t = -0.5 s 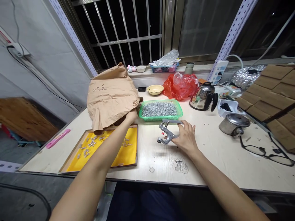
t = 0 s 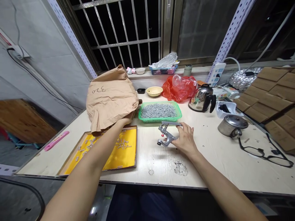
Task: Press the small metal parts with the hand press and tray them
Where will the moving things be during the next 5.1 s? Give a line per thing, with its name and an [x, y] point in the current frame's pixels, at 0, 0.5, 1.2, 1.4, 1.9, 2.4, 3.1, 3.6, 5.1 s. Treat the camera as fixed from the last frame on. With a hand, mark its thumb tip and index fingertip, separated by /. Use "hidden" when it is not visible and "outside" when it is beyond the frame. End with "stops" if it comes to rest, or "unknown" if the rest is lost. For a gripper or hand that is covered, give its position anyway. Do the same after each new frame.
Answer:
gray metal hand press: [169, 135] [167, 137] [164, 143] [163, 144] [163, 146] [162, 145] [163, 141] [167, 139] [164, 145]
small metal part: hidden hidden [156, 148] [157, 149] [156, 151] [155, 153] [156, 148] [142, 116] hidden
right hand: [167, 137]/[174, 127] [167, 138]/[175, 127] [165, 142]/[171, 129] [164, 143]/[171, 130] [163, 144]/[170, 130] [164, 144]/[170, 134] [163, 141]/[171, 130] [167, 139]/[176, 130] [162, 145]/[172, 130]

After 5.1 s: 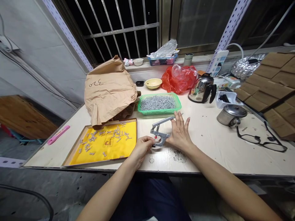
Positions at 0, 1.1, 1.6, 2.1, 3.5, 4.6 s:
gray metal hand press: [162, 135] [162, 134] [166, 129] [165, 133] [161, 135] [160, 136]
small metal part: [154, 141] [154, 140] [143, 104] hidden hidden hidden
left hand: [156, 142]/[154, 142] [156, 141]/[154, 143] [146, 104]/[144, 108] [119, 158]/[120, 158] [158, 143]/[152, 128] [157, 144]/[153, 132]
right hand: [161, 135]/[170, 120] [161, 134]/[168, 123] [165, 130]/[175, 120] [164, 134]/[172, 124] [163, 134]/[169, 123] [161, 136]/[167, 124]

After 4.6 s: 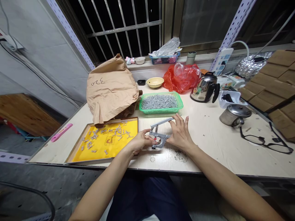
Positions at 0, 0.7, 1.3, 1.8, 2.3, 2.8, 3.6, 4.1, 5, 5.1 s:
gray metal hand press: [161, 135] [161, 135] [167, 129] [165, 133] [165, 133] [163, 134] [161, 135] [162, 131] [166, 130] [165, 132]
small metal part: [154, 142] [154, 142] [148, 102] hidden hidden hidden hidden hidden hidden hidden
small metal part: hidden hidden hidden hidden [132, 137] [156, 139] [153, 139] [155, 136] hidden hidden
left hand: [158, 143]/[154, 131] [157, 140]/[155, 145] [149, 102]/[148, 104] [112, 142]/[112, 143] [134, 137]/[133, 140] [158, 138]/[158, 141] [155, 137]/[155, 143] [156, 137]/[154, 140] unknown
right hand: [162, 135]/[169, 123] [168, 133]/[171, 133] [165, 130]/[175, 119] [164, 134]/[173, 123] [164, 134]/[171, 123] [163, 134]/[170, 122] [165, 136]/[170, 132] [162, 131]/[171, 120] [163, 133]/[175, 120] [163, 134]/[174, 120]

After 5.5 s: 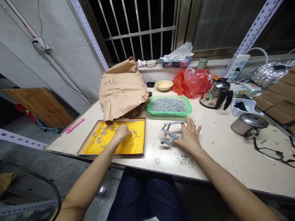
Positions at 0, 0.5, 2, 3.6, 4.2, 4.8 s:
gray metal hand press: [172, 134] [169, 136] [167, 136] [176, 128] [172, 133] [170, 136]
left hand: [130, 134]/[127, 133] [162, 136]/[156, 129] [164, 137]/[156, 130] unknown
right hand: [170, 136]/[181, 125] [169, 137]/[178, 126] [171, 136]/[177, 132] [174, 130]/[186, 122] [171, 134]/[181, 124] [171, 135]/[179, 123]

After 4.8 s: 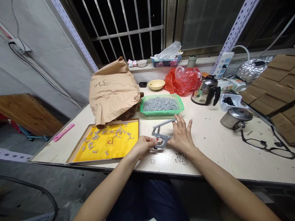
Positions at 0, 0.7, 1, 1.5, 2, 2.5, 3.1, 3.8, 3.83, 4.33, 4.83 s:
gray metal hand press: [163, 136] [162, 136] [163, 135] [166, 132] [164, 134] [164, 135] [163, 137] [162, 134] [162, 134] [167, 131] [165, 134]
small metal part: [157, 142] [154, 139] [156, 143] [145, 110] hidden hidden hidden hidden hidden hidden hidden
small metal part: hidden hidden hidden hidden hidden [148, 137] [157, 143] [154, 140] [154, 140] [148, 119] hidden
left hand: [160, 143]/[157, 144] [155, 135]/[156, 140] [159, 142]/[157, 144] [148, 109]/[146, 113] unknown
right hand: [164, 135]/[172, 122] [165, 137]/[172, 132] [166, 134]/[172, 132] [165, 132]/[174, 124] [164, 134]/[173, 124] [164, 135]/[172, 123] [164, 136]/[171, 124] [166, 134]/[172, 133] [166, 134]/[172, 133] [166, 132]/[175, 122] [165, 134]/[173, 125]

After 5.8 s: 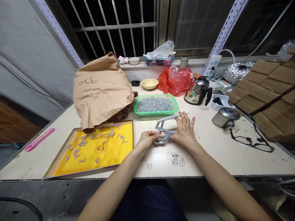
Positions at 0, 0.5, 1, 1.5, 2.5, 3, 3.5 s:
left hand: [161, 135]/[158, 135] [162, 140]/[155, 132] [158, 130]/[155, 132] [159, 136]/[156, 137] [118, 136]/[116, 134] [157, 139]/[156, 140] [157, 140]/[156, 142]
right hand: [167, 131]/[175, 118] [165, 134]/[172, 120] [166, 133]/[174, 129] [165, 131]/[173, 122] [165, 134]/[173, 124] [164, 135]/[171, 122] [163, 135]/[171, 122]

